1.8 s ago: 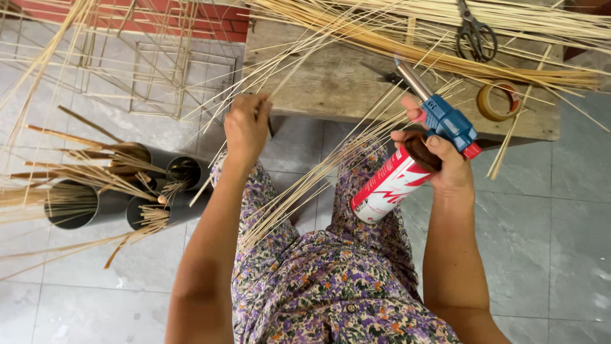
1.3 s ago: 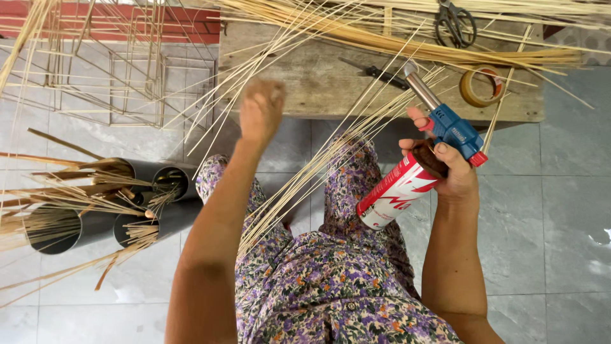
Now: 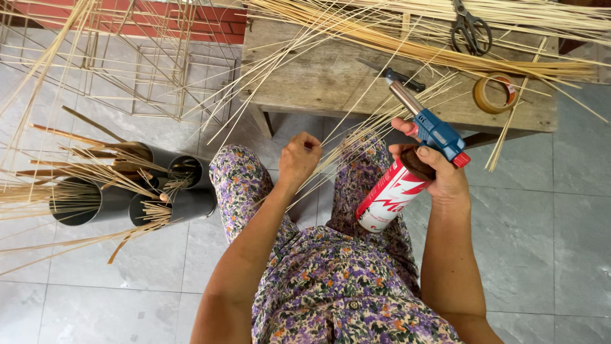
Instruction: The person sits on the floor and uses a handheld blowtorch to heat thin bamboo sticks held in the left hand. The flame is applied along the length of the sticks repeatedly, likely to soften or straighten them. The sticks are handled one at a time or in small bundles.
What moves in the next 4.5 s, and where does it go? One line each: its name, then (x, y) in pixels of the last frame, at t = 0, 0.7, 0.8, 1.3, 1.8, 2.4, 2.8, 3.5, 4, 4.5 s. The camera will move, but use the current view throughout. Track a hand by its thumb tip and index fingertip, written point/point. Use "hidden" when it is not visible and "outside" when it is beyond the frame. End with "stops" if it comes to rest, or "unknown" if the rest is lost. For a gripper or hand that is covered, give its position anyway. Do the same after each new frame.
blue blowtorch on red and white gas can: (413, 166) (411, 167) (413, 167) (392, 179) (444, 129) (391, 186) (430, 141) (467, 102) (397, 182) (391, 162)
thin bamboo stick: (344, 119) (343, 119) (336, 114) (311, 126) (320, 126) (315, 127) (319, 129) (323, 140) (315, 123) (220, 95)
left hand: (317, 146)/(315, 144) (324, 144)/(321, 142) (318, 138)/(315, 138) (297, 147)/(296, 141) (291, 164)/(293, 157) (292, 165)/(296, 158) (291, 171)/(294, 163) (289, 179)/(294, 170) (290, 162)/(296, 151) (225, 108)/(220, 100)
right hand: (421, 151)/(410, 126) (418, 153)/(406, 129) (420, 152)/(408, 128) (389, 178)/(374, 141) (457, 114)/(447, 84) (382, 189)/(363, 162) (434, 130)/(419, 98) (480, 81)/(469, 62) (392, 184)/(373, 157) (400, 150)/(378, 122)

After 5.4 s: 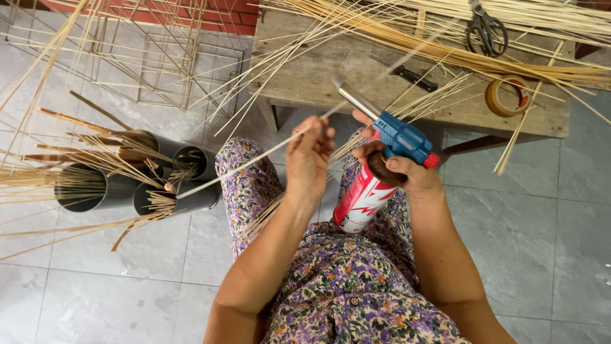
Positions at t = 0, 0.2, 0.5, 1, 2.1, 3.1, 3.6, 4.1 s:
blue blowtorch on red and white gas can: (383, 170) (375, 162) (391, 151) (389, 186) (445, 126) (394, 176) (426, 138) (411, 162)
thin bamboo stick: (325, 116) (344, 130) (362, 123) (314, 117) (323, 117) (303, 115) (314, 121) (312, 128)
left hand: (314, 125)/(315, 121) (332, 139)/(334, 132) (315, 157)/(318, 145) (294, 143)/(297, 135) (291, 161)/(292, 150) (284, 148)/(284, 138) (291, 156)/(290, 146) (290, 159)/(290, 148)
right hand: (393, 163)/(370, 126) (380, 150)/(369, 112) (398, 139)/(386, 107) (390, 186)/(369, 151) (459, 112)/(444, 85) (388, 176)/(370, 143) (428, 124)/(416, 94) (409, 156)/(393, 122)

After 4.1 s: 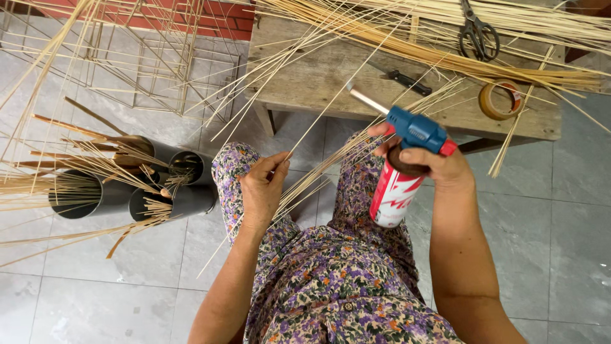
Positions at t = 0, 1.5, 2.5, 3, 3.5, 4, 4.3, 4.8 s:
blue blowtorch on red and white gas can: (406, 164) (441, 162) (419, 169) (418, 168) (410, 175) (383, 188) (411, 158) (453, 121)
thin bamboo stick: hidden hidden (336, 145) (310, 141) (299, 134) (304, 133) (308, 135) (315, 145)
thin bamboo stick: hidden hidden hidden (355, 124) (336, 113) stops
left hand: (287, 162)/(286, 152) (315, 92)/(315, 82) (321, 154)/(321, 152) (294, 156)/(291, 153) (281, 165)/(279, 161) (284, 162)/(281, 157) (284, 166)/(281, 161) (287, 174)/(285, 167)
right hand: (404, 158)/(388, 125) (455, 149)/(441, 117) (426, 156)/(413, 127) (424, 155)/(413, 126) (414, 164)/(403, 125) (377, 189)/(359, 155) (413, 152)/(402, 112) (463, 103)/(458, 77)

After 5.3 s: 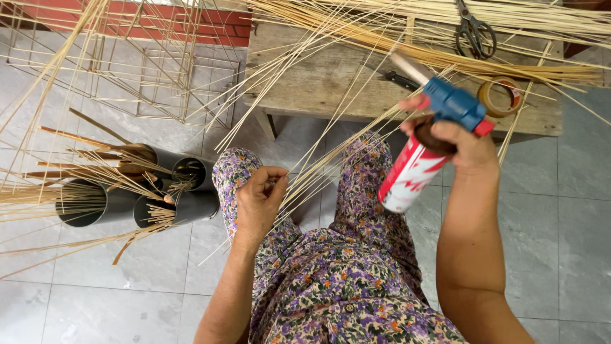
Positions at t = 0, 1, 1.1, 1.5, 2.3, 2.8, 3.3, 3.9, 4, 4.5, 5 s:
blue blowtorch on red and white gas can: (432, 140) (462, 97) (457, 101) (462, 97) (425, 142) (403, 175) (461, 113) (390, 177) (402, 161) (395, 161) (381, 162)
thin bamboo stick: (311, 149) (313, 148) (313, 148) (312, 149) (306, 138) (304, 137) (305, 141) (306, 129) (307, 129) (249, 120) (276, 135)
left hand: (286, 178)/(283, 172) (286, 179)/(283, 173) (286, 179)/(283, 172) (285, 180)/(284, 173) (281, 175)/(279, 169) (280, 171)/(280, 165) (280, 175)/(280, 169) (284, 162)/(284, 158) (285, 164)/(285, 159) (257, 140)/(261, 134) (306, 124)/(305, 124)
right hand: (437, 130)/(423, 100) (471, 72)/(459, 52) (466, 81)/(458, 62) (470, 75)/(458, 58) (428, 130)/(413, 97) (401, 174)/(380, 144) (475, 94)/(458, 73) (385, 174)/(367, 144) (399, 154)/(384, 120) (402, 149)/(385, 120) (392, 147)/(372, 118)

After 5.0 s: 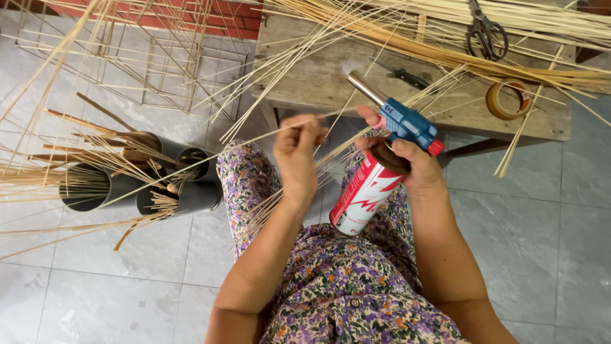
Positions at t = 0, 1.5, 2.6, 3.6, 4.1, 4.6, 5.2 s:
blue blowtorch on red and white gas can: (387, 161) (406, 154) (387, 183) (457, 113) (414, 158) (400, 170) (387, 182)
thin bamboo stick: (282, 129) (317, 123) (302, 122) (316, 133) (316, 125) stops
left hand: (312, 120)/(311, 120) (288, 153)/(290, 144) (280, 152)/(280, 146) (285, 165)/(285, 158) (286, 157)/(286, 151) (291, 150)/(291, 144) (290, 148)/(289, 142)
right hand: (398, 145)/(379, 116) (408, 143)/(400, 111) (379, 179)/(362, 148) (466, 97)/(456, 75) (410, 151)/(393, 122) (393, 162)/(377, 135) (380, 177)/(364, 147)

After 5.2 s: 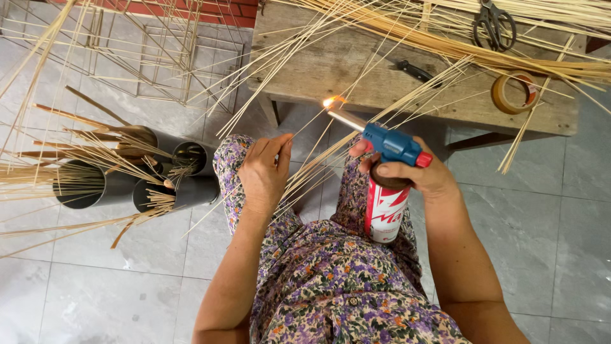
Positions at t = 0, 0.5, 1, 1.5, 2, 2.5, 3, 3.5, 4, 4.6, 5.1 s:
blue blowtorch on red and white gas can: (390, 178) (426, 145) (402, 154) (402, 155) (424, 148) (408, 162) (393, 166) (404, 170) (457, 134) (480, 115) (488, 109)
thin bamboo stick: (316, 116) (309, 110) (314, 85) (277, 49) hidden hidden hidden hidden hidden hidden hidden
thin bamboo stick: (342, 105) (342, 105) (342, 105) (342, 105) (342, 105) (317, 92) (323, 102) (334, 105) (343, 109) (350, 107) (349, 110)
left hand: (289, 142)/(288, 135) (286, 138)/(286, 130) (294, 108)/(294, 103) (289, 50)/(292, 39) (321, 127)/(312, 120) (300, 127)/(298, 123) (306, 134)/(306, 128) (309, 141)/(309, 133) (307, 150)/(306, 140) (306, 154)/(306, 144) (306, 156)/(307, 146)
right hand: (383, 172)/(366, 141) (435, 124)/(425, 105) (402, 140)/(393, 117) (404, 138)/(392, 119) (432, 130)/(420, 113) (409, 150)/(395, 128) (387, 158)/(373, 130) (401, 163)/(387, 133) (466, 119)/(455, 90) (491, 98)/(482, 71) (500, 93)/(489, 66)

